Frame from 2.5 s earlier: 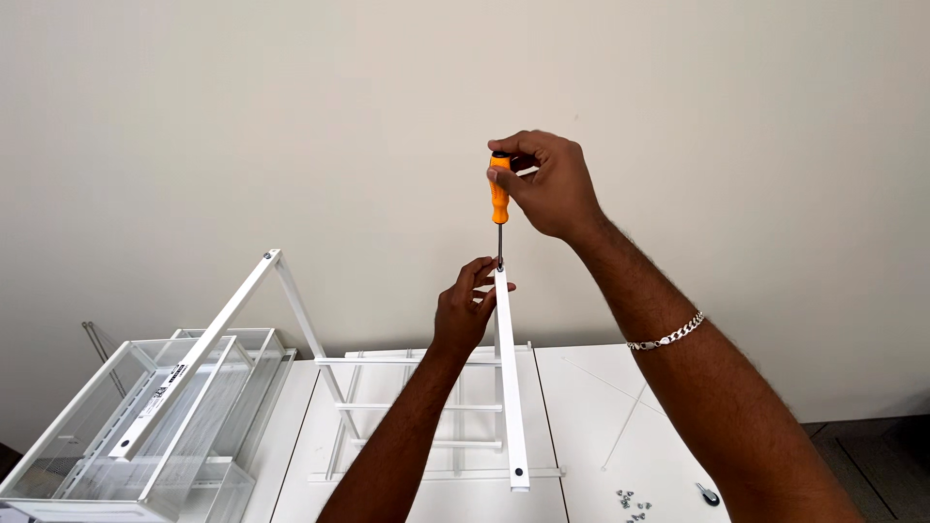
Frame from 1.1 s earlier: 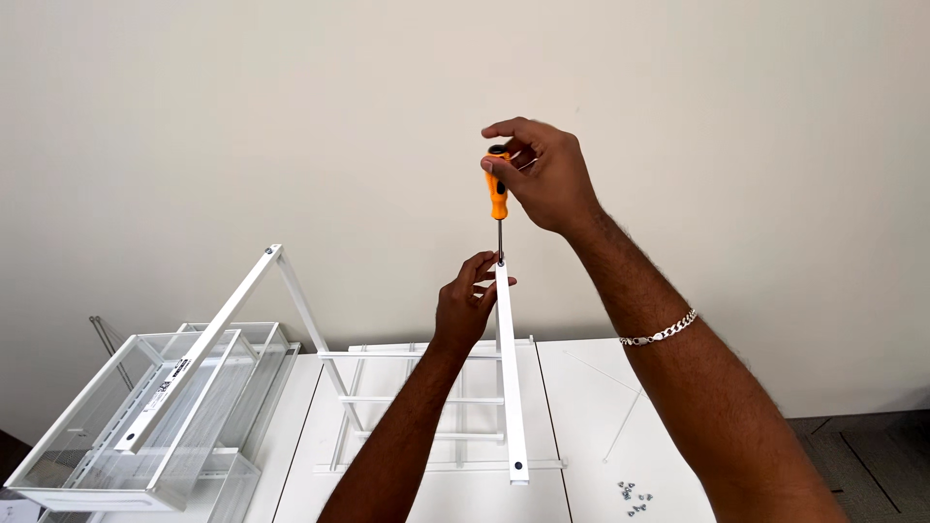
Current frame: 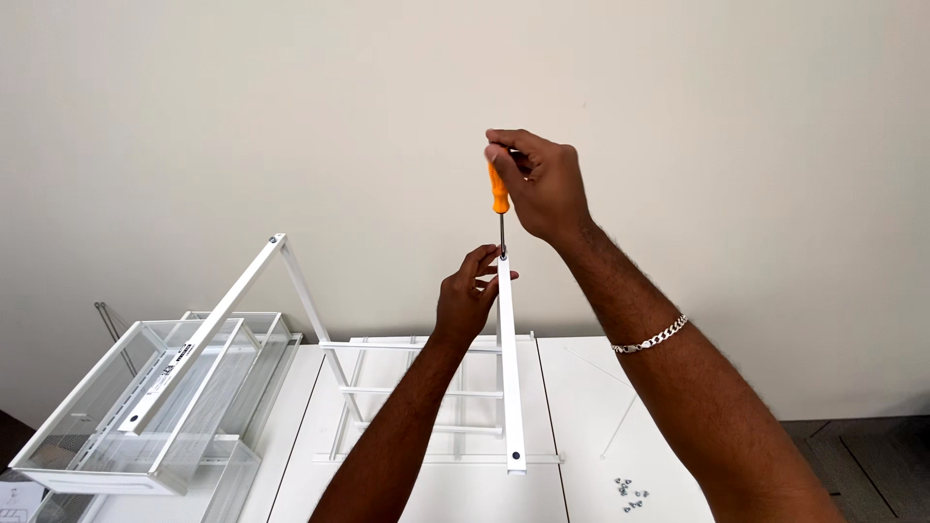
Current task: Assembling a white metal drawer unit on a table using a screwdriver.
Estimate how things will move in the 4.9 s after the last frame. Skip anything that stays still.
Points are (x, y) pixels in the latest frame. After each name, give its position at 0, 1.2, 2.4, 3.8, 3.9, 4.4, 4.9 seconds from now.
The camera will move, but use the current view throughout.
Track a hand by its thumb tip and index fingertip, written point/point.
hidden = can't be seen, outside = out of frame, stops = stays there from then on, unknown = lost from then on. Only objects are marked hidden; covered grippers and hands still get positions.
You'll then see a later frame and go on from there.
orange-handled screwdriver: (500, 198) (502, 199) (499, 194) (538, 310) (532, 327) (517, 337) (461, 390)
white metal frame with crossbars: (416, 346) (415, 346) (414, 345) (405, 342) (403, 342) (380, 350) (368, 353)
left hand: (504, 276)/(494, 250) (503, 275)/(495, 248) (504, 274)/(496, 245) (465, 320)/(466, 277) (405, 336)/(409, 323) (282, 261)/(277, 222) (281, 268)/(289, 240)
right hand: (489, 154)/(492, 137) (494, 154)/(489, 142) (497, 158)/(499, 136) (499, 274)/(506, 272) (501, 270)/(505, 276) (507, 276)/(508, 288) (468, 340)/(455, 332)

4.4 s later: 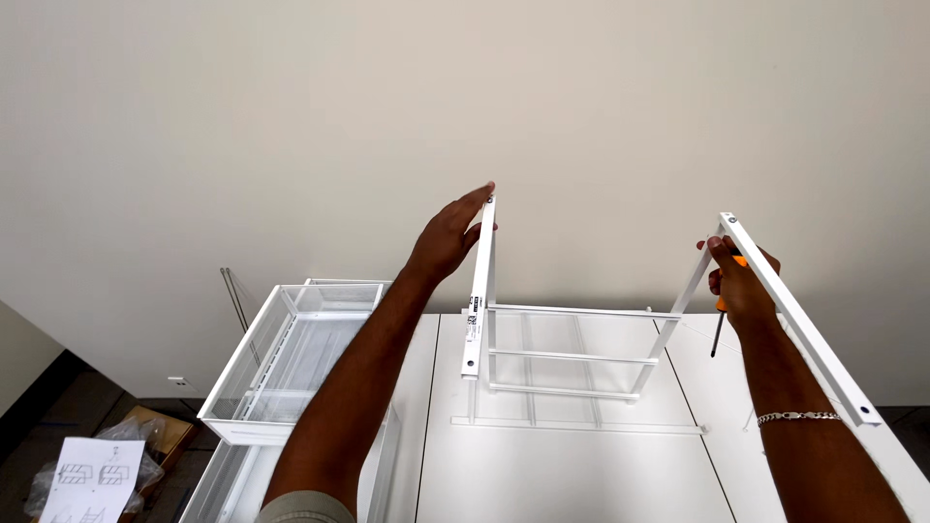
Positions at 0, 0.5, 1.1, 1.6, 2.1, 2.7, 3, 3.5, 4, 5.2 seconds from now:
orange-handled screwdriver: (724, 302) (640, 355) (517, 135) (498, 134) (472, 141) (477, 133) (481, 137) (492, 131) stops
white metal frame with crossbars: (581, 312) (580, 313) (586, 314) (583, 309) (578, 306) (576, 302) (574, 302) (571, 300) stops
left hand: (483, 223)/(488, 183) (486, 229)/(495, 202) (491, 231)/(496, 199) (490, 225)/(495, 195) (488, 224)/(493, 197) stops
right hand: (714, 242)/(711, 253) (650, 306)/(628, 299) (529, 85)/(529, 69) (500, 90)/(497, 70) (466, 113)/(443, 96) (456, 108)/(453, 75) (459, 105)/(473, 93) (481, 96)/(483, 86) (470, 99)/(483, 77) (474, 94)/(483, 72)

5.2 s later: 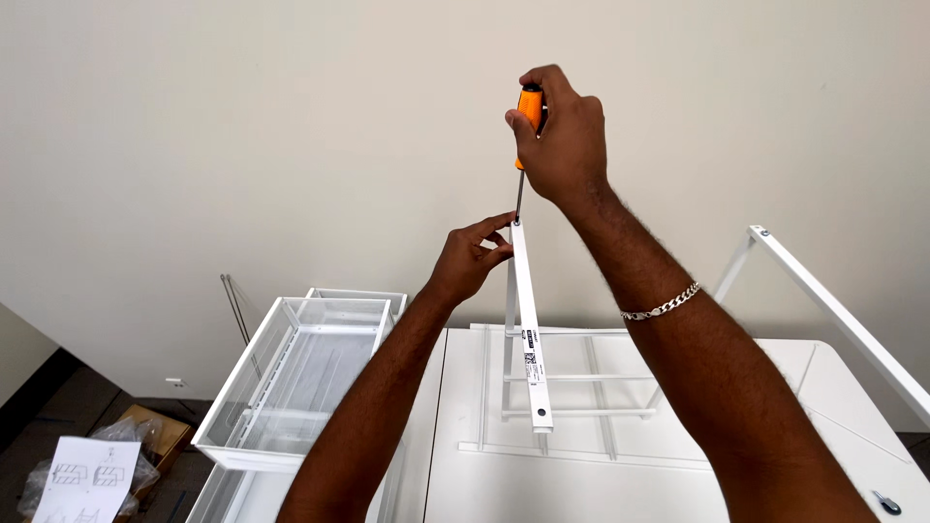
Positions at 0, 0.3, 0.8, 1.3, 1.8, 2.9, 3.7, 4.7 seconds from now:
right hand: (512, 114)/(523, 90) (509, 116)/(502, 88) (519, 101)/(516, 87) (510, 108)/(514, 88) (517, 102)/(516, 89) (509, 113)/(510, 85) (530, 127)/(504, 88) (531, 109)/(541, 69)

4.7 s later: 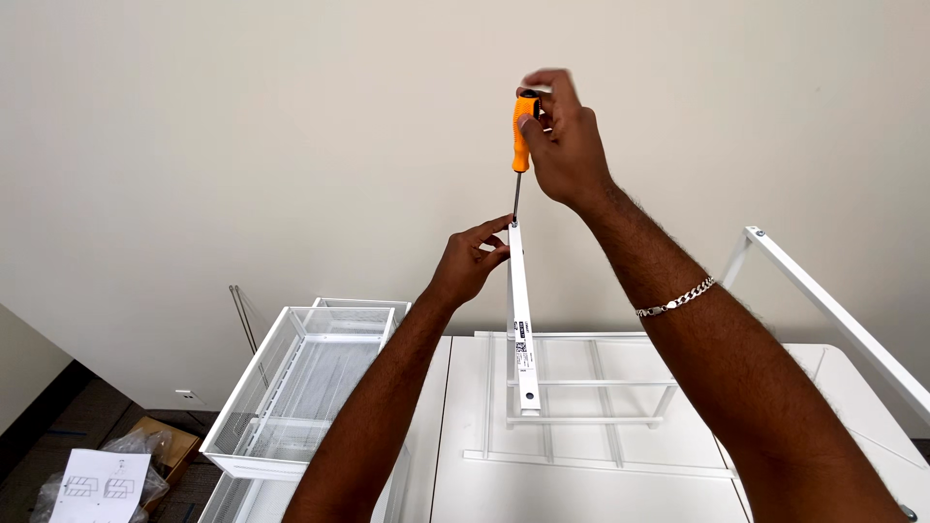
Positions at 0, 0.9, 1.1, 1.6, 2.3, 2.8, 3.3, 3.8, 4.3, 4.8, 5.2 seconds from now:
right hand: (524, 117)/(532, 78) (500, 130)/(517, 98) (485, 121)/(491, 95) (498, 101)/(499, 92) (502, 117)/(495, 103) (517, 93)/(495, 93) (499, 96)/(494, 120) (510, 95)/(508, 90) (523, 130)/(510, 140) (492, 125)/(531, 141) (478, 122)/(490, 131)

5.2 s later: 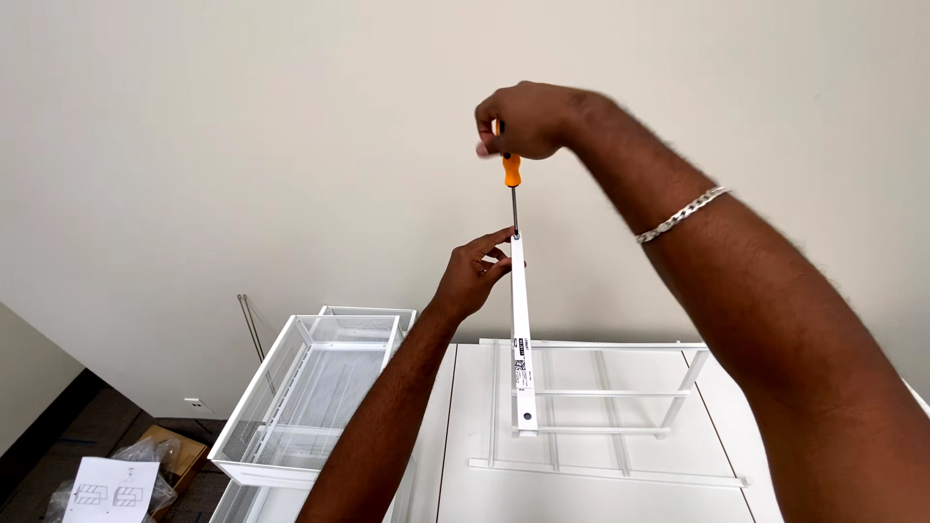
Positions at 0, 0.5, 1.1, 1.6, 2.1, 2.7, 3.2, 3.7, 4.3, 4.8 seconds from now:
orange-handled screwdriver: (511, 171) (526, 172) (522, 171) (515, 174) (522, 173) (513, 173) (517, 172) (531, 174) (529, 175) (541, 180)
right hand: (482, 133)/(494, 142) (515, 151)/(524, 156) (515, 147)/(522, 150) (507, 156)/(506, 154) (493, 137)/(538, 159) (488, 150)/(513, 148) (495, 113)/(496, 135) (528, 152)/(527, 155) (522, 149)/(529, 157) (524, 152)/(559, 162)

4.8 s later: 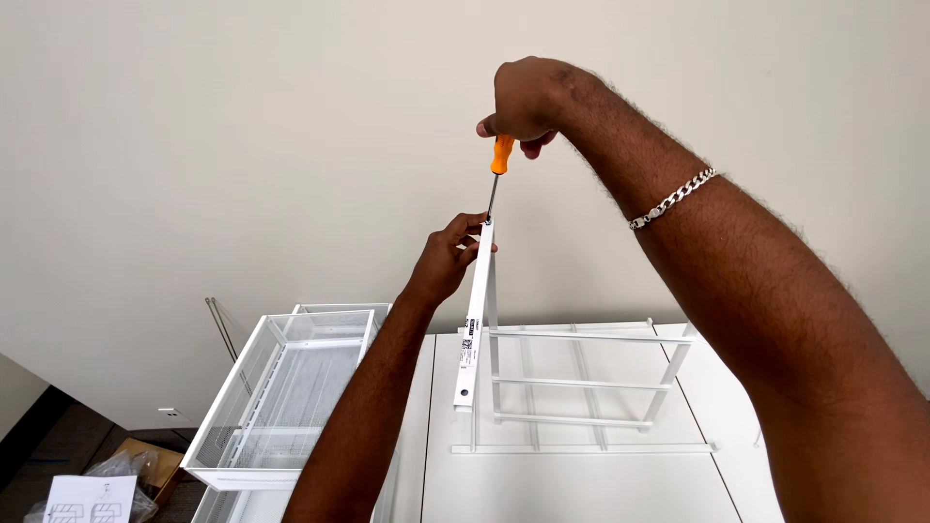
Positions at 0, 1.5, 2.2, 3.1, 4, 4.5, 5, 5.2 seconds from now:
orange-handled screwdriver: (500, 160) (482, 162) (478, 160) (474, 163) (474, 165) (478, 163) (479, 188) (493, 106)
right hand: (480, 131)/(516, 141) (490, 124)/(481, 133) (463, 132)/(470, 132) (459, 123)/(433, 102) (441, 130)/(439, 137) (446, 76)/(459, 118) (439, 81)/(449, 122) (488, 71)/(494, 115)

